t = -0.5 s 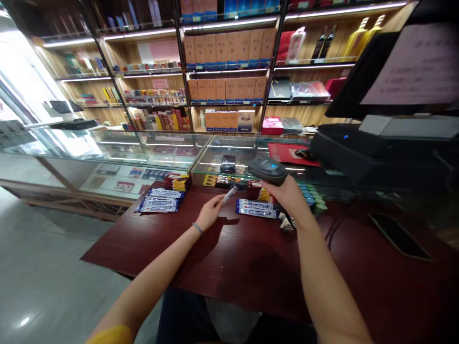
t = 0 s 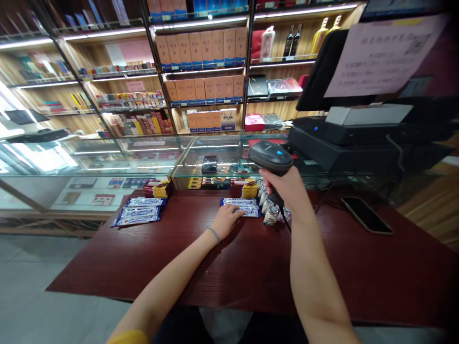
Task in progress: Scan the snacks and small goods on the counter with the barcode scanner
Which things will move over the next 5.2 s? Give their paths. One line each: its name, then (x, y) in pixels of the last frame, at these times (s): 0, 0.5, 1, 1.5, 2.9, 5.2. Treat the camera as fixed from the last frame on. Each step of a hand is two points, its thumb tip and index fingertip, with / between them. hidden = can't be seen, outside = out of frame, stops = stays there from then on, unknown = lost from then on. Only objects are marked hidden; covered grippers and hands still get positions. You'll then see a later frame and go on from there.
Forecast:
black handheld barcode scanner: (271, 160) (265, 159) (219, 179) (194, 205) (209, 193) (214, 183)
blue and white snack stick packet: (242, 213) (242, 214) (219, 220) stops
blue and white snack stick packet: hidden hidden hidden (125, 223) (170, 200) (222, 226)
left hand: (239, 217)/(246, 212) (238, 217)/(245, 210) (168, 210)/(172, 201) (141, 221)/(146, 212) (184, 198)/(185, 195) (171, 211)/(176, 202)
right hand: (258, 170)/(265, 179) (253, 171)/(261, 180) (212, 191)/(217, 187) (194, 217)/(193, 201) (211, 204)/(210, 189) (210, 195)/(213, 184)

